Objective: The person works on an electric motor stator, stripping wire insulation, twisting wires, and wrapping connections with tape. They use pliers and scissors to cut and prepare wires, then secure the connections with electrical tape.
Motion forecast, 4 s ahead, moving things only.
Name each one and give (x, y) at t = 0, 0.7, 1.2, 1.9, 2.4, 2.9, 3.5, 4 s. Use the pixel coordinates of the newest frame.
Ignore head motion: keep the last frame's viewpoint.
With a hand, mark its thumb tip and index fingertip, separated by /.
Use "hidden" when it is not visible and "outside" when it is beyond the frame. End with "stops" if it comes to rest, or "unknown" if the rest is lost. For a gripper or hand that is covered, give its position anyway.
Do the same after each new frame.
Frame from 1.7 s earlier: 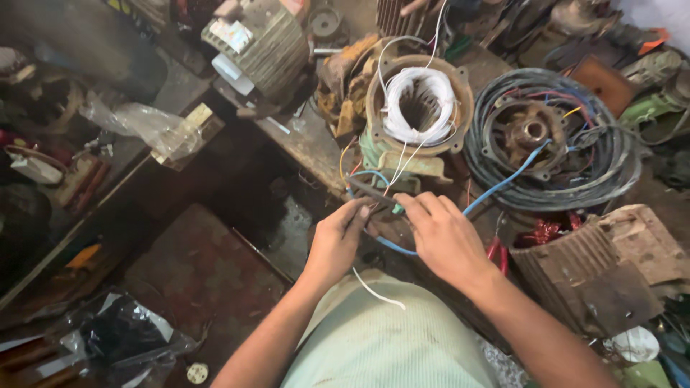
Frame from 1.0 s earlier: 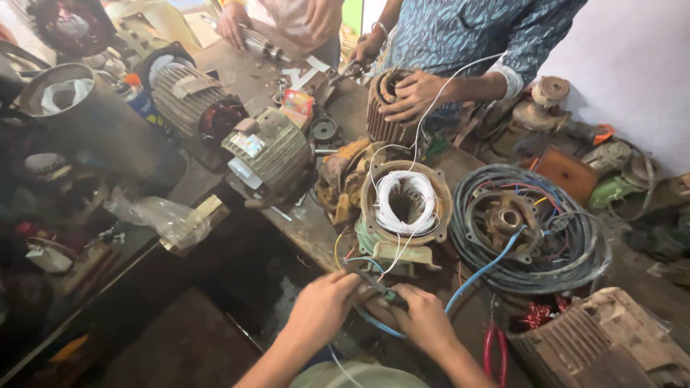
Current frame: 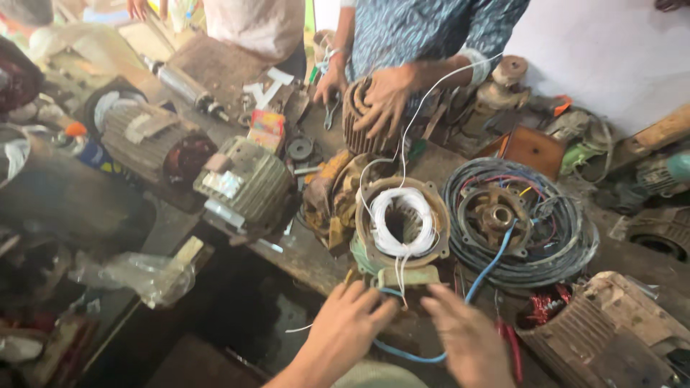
roll of black electrical tape: hidden (242, 118) (242, 118) (242, 118) (242, 118) (242, 118) (242, 118) (230, 112)
blue cable with lead wires: (470, 296) (435, 319) (435, 319) (446, 281) (455, 279) (457, 329) (481, 255) hidden
white wire offcut: (299, 329) (303, 288) (306, 263) stops
left hand: (374, 322)/(390, 303) (330, 228)/(318, 194) (359, 239)/(342, 206) (351, 288)/(355, 271) (353, 277)/(349, 265) (374, 305)/(366, 305) (360, 294)/(359, 296) (309, 256)/(311, 259)
right hand: (448, 317)/(439, 298) (448, 264)/(460, 251) (434, 253)/(441, 255) (381, 278)/(367, 257) (383, 281)/(370, 266) (397, 306)/(374, 295) (368, 288)/(357, 265) (213, 113)/(219, 105)

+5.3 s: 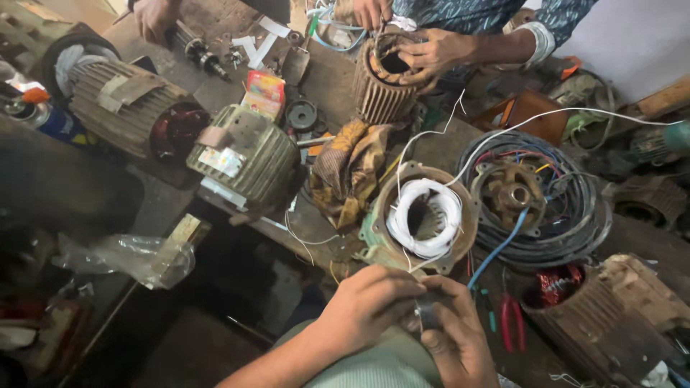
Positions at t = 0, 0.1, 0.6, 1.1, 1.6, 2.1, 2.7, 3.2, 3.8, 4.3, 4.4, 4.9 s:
roll of black electrical tape: (425, 314) (426, 317) (438, 357) (447, 364) (463, 358) (459, 350) (444, 364) (433, 363) (458, 310) (441, 298) stops
left hand: (407, 314)/(416, 291) (417, 320)/(421, 296) (436, 359)/(436, 340) (442, 366)/(437, 351) outside outside outside/(441, 382) outside/(422, 381) (203, 75)/(155, 40) outside outside outside
right hand: (424, 334)/(416, 319) (427, 342)/(424, 329) (445, 384)/(439, 369) outside/(454, 385) (451, 385)/(454, 373) (448, 366)/(451, 356) (441, 387)/(444, 373) (433, 385)/(432, 369) (442, 316)/(447, 295) (418, 296)/(429, 263) (418, 296)/(427, 262) (412, 295)/(424, 267)

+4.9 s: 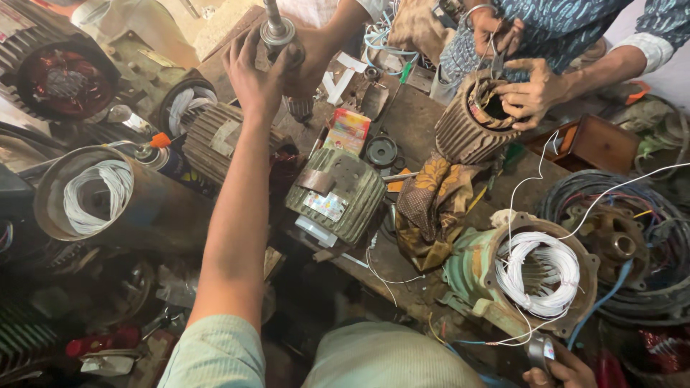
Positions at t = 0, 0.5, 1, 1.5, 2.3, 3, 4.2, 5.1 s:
roll of black electrical tape: (541, 352) (538, 358) outside outside (536, 371) hidden outside outside
blue cable with lead wires: (574, 339) (574, 339) (574, 339) outside (602, 380) (608, 375) outside outside
left hand: (298, 42)/(259, 13) (300, 112)/(316, 118) (495, 361)/(490, 337) outside/(507, 384) outside (490, 354)/(477, 349) outside outside
right hand: (519, 353)/(526, 321) (529, 361)/(540, 342) outside/(577, 370) outside/(548, 387) outside/(556, 370) (555, 381)/(550, 369) outside outside

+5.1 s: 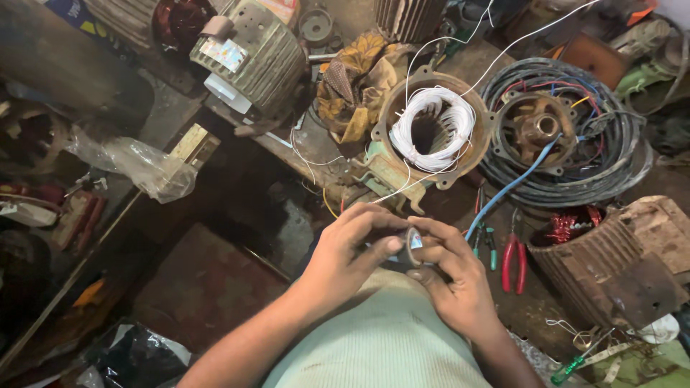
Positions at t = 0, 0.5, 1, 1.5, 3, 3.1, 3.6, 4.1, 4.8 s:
roll of black electrical tape: (413, 246) (410, 256) (382, 224) (389, 216) (394, 221) (380, 189) (391, 224) (383, 186) (385, 183)
blue cable with lead wires: (470, 233) (470, 233) (450, 251) (456, 236) (470, 237) (473, 239) (475, 236) (491, 211) (489, 216)
left hand: (395, 243)/(395, 227) (367, 229)/(363, 208) (366, 225)/(362, 209) (368, 225)/(367, 212) (386, 197)/(377, 203) (382, 199)/(375, 200) (389, 191)/(379, 204) (390, 195)/(377, 201) (387, 202)/(377, 199)
right hand: (409, 272)/(413, 251) (393, 278)/(410, 238) (380, 240)/(385, 229) (392, 240)/(388, 205) (396, 216)/(408, 210) (399, 211)/(411, 204) (401, 219)/(412, 209) (416, 203)/(424, 194) (413, 193)/(413, 175)

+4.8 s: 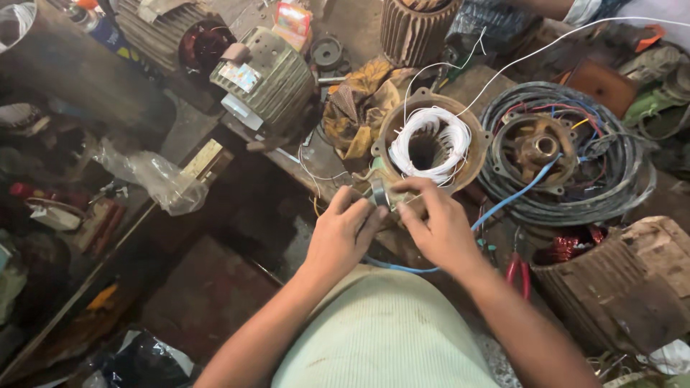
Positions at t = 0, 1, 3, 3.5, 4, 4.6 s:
roll of black electrical tape: (379, 194) (414, 259) hidden hidden (466, 214) (466, 214)
flat black rubber tube piece: hidden hidden hidden hidden outside (434, 286)
blue cable with lead wires: (475, 226) (479, 257) hidden (560, 312) stops
left hand: (381, 212)/(372, 209) (385, 211)/(384, 202) unknown
right hand: (406, 204)/(407, 187) (400, 277)/(375, 285) unknown

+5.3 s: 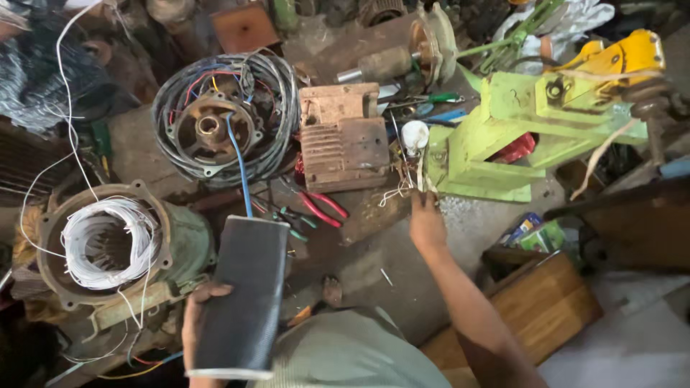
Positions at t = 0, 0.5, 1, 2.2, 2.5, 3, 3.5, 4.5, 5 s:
flat black rubber tube piece: (241, 296) (247, 233) (247, 216) (268, 211) (267, 216) (273, 215) (283, 217) (278, 232) (278, 232)
brass-handled scissors: (408, 172) (408, 172) (399, 203) (333, 287) (293, 279) (275, 268) (282, 249) (310, 200) (274, 241)
left hand: (223, 301)/(223, 283) (255, 262)/(235, 239) (290, 245)/(227, 225) (248, 202)/(240, 207) (245, 205)/(231, 186) (248, 210)/(232, 191) (265, 214)/(250, 197) (244, 251)/(239, 247) (215, 327)/(219, 318)
right hand: (413, 211)/(413, 184) (399, 176)/(404, 162) (384, 203)/(390, 205) (344, 316)/(351, 317) (303, 273)/(296, 292) (268, 275)/(271, 282) (275, 257)/(282, 270) (330, 215)/(330, 200) (222, 323)/(210, 312)

